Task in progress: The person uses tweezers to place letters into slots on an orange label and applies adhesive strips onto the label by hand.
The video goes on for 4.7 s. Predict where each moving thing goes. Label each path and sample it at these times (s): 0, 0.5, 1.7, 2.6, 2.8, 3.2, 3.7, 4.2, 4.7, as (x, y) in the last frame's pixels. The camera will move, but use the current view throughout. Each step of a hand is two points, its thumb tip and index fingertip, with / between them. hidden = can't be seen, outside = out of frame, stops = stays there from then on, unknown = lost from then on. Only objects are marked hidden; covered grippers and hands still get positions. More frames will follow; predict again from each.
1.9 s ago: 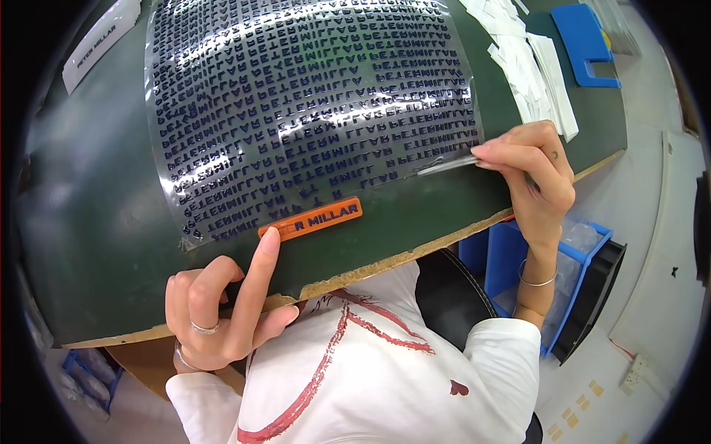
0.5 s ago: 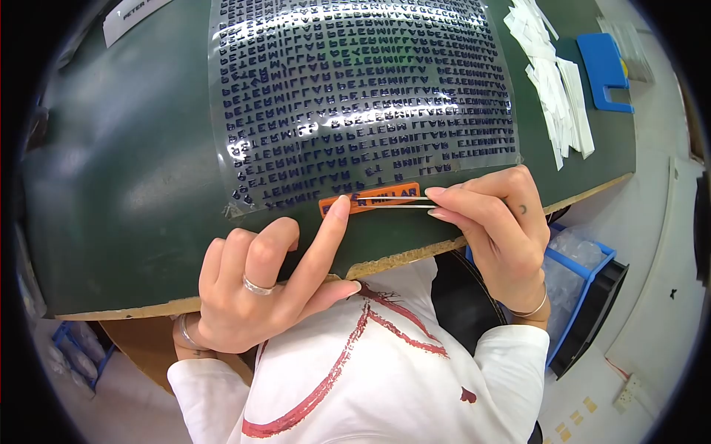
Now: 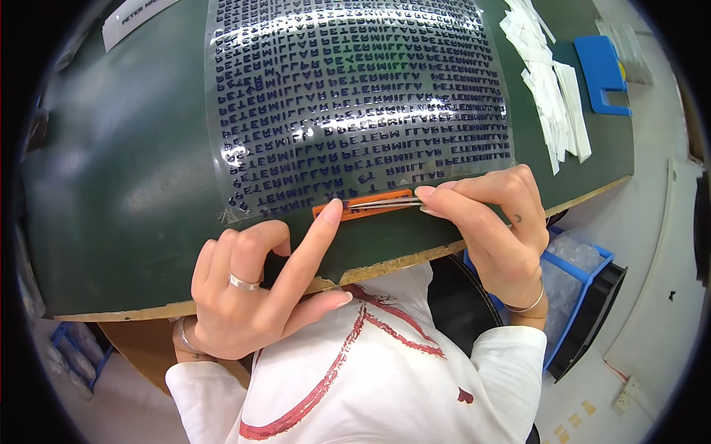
metal tweezers: (398, 202) (516, 130) (519, 140) stops
narrow adhesive strip: hidden hidden hidden hidden hidden hidden (567, 133) (447, 222) (349, 213)
left hand: (351, 292)/(323, 211) (354, 288)/(335, 210) (362, 300)/(341, 223) (388, 306)/(343, 225) (397, 310)/(347, 225) (394, 309)/(346, 224) (386, 341)/(338, 238) (386, 337)/(328, 229) (386, 323)/(335, 232)
right hand: (442, 215)/(430, 194) (526, 138)/(530, 115) (598, 106)/(598, 94) (575, 133)/(577, 119) (574, 135)/(575, 118) (564, 138)/(565, 126) (556, 149)/(565, 142) (455, 222)/(468, 209) (368, 225)/(362, 204)

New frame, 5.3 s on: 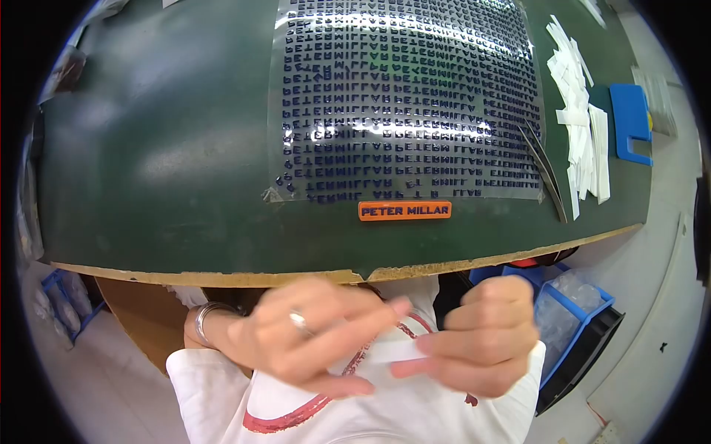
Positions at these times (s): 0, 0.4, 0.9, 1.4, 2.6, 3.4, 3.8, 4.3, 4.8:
narrow adhesive strip: (394, 351) (424, 342) (410, 320) (309, 338) (403, 211) stops
wide clear adhesive film: hidden hidden hidden hidden hidden hidden hidden (621, 182) (526, 241)
white backing paper: hidden hidden hidden hidden hidden hidden hidden (621, 182) (526, 241)
left hand: (386, 366)/(393, 294) (368, 346)/(411, 330) (355, 340)/(394, 310) (284, 334)/(299, 318) (349, 203)/(338, 218) (434, 278)/(443, 243) (444, 377)/(490, 342) (483, 359)/(532, 333) (483, 327)/(509, 206)
right hand: (395, 355)/(421, 351) (406, 338)/(434, 335) (396, 317)/(409, 332) (333, 347)/(331, 360) (433, 202)/(455, 205) (601, 181)/(607, 170) (611, 188)/(613, 180) (627, 208)/(630, 201) (495, 268)/(526, 218)

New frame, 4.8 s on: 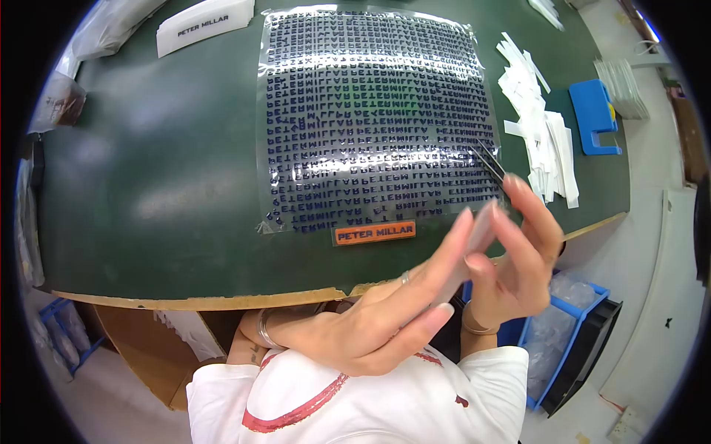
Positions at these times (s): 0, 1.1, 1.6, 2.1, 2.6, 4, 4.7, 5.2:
wide clear adhesive film: (471, 246) (431, 331) (371, 253) (372, 235) (376, 235) (408, 264) (396, 261) (392, 299)
white backing paper: (471, 246) (384, 333) (275, 272) (274, 254) (285, 247) (408, 264) (396, 261) (392, 299)
left hand: (440, 320)/(456, 220) (406, 345)/(387, 326) (304, 264)/(268, 258) (295, 242)/(262, 215) (283, 235)/(264, 210) (324, 290)/(324, 275) (362, 294)/(391, 273) (385, 322)/(392, 318)
right hand: (447, 272)/(468, 227) (454, 383)/(482, 343) (417, 237)/(456, 239) (415, 243)/(442, 212) (405, 278)/(411, 229) (446, 257)/(482, 220) (440, 267)/(453, 249) (462, 311)/(459, 240)

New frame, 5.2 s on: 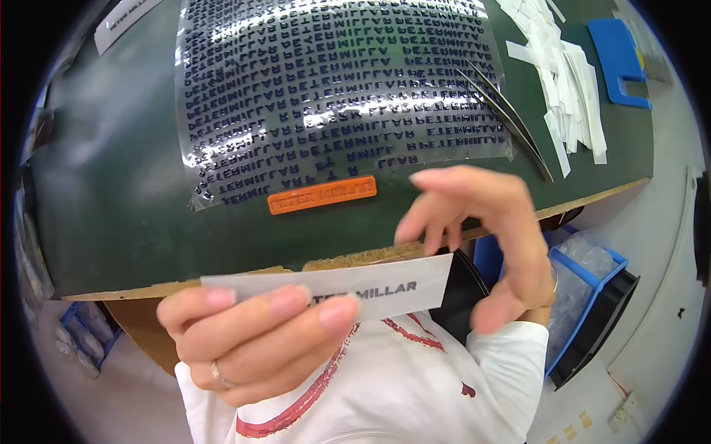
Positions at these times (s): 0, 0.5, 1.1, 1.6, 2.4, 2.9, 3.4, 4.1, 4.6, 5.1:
metal tweezers: (512, 120) (512, 120) (507, 115) (476, 148) (440, 156) (432, 170) (401, 181) (407, 185) (584, 153) (421, 196)
wide clear adhesive film: (333, 293) (312, 292) (110, 125) (106, 131) stops
white backing paper: (333, 293) (312, 292) (110, 125) (106, 131) stops
left hand: (331, 319)/(339, 315) (297, 324)/(297, 321) (109, 183)/(101, 144) (295, 261)/(335, 228) (293, 249)/(349, 227) (290, 249)/(331, 220) (314, 250)/(324, 198) (341, 259)/(323, 197) (350, 261)/(330, 195) (316, 258)/(317, 216)
right hand: (437, 315)/(438, 204) (406, 270)/(415, 218) (505, 127)/(520, 107) (492, 161)/(501, 140) (462, 167)/(465, 147) (455, 174)/(452, 147) (425, 192)/(421, 160) (440, 198)/(439, 167) (555, 158)/(586, 142) (452, 208)/(448, 177)

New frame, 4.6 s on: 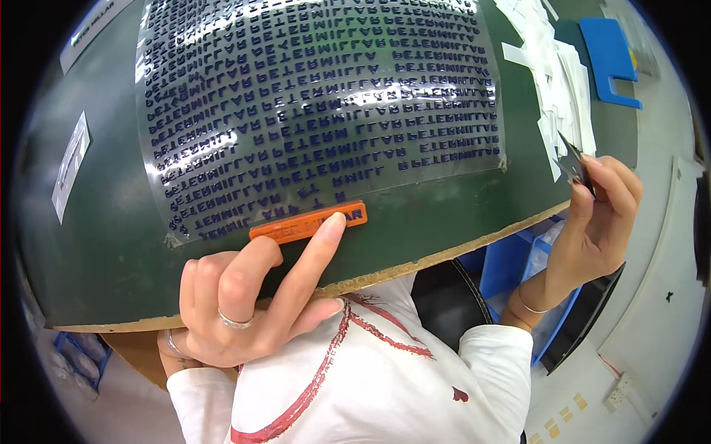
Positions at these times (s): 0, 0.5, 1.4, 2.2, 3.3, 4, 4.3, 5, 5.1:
metal tweezers: (579, 170) (406, 220) (397, 199) (396, 186) (353, 219) (344, 222) (346, 221) (362, 221) (366, 225)
navy letter R: (340, 198) (340, 198) (340, 198) (343, 200) (304, 236) hidden hidden hidden hidden
left hand: (336, 293)/(309, 225) (301, 294)/(297, 248) (309, 286)/(308, 243) (305, 282)/(307, 236) (284, 296)/(297, 260) (280, 297)/(272, 247) (293, 307)/(269, 243) (302, 301)/(271, 237) (304, 304)/(270, 239)
right hand: (548, 175)/(583, 159) (439, 231)/(436, 204) (423, 205)/(418, 192) (430, 196)/(427, 176) (390, 221)/(377, 194) (382, 226)/(367, 200) (388, 227)/(372, 201) (398, 232)/(394, 208) (398, 233)/(395, 211)

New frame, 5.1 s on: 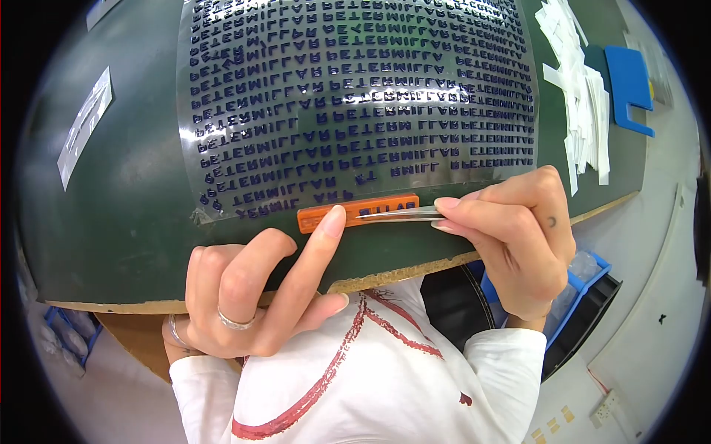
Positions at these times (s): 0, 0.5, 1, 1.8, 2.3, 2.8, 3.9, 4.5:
metal tweezers: (416, 214) (423, 209) (412, 213) (399, 213) (392, 213) (421, 193) (430, 179) (401, 217)
left hand: (342, 291)/(315, 219) (342, 295)/(309, 217) (340, 302)/(316, 229) (345, 291)/(333, 232) (341, 304)/(319, 233) (338, 304)/(311, 237) (312, 292)/(287, 226) (307, 307)/(288, 237)

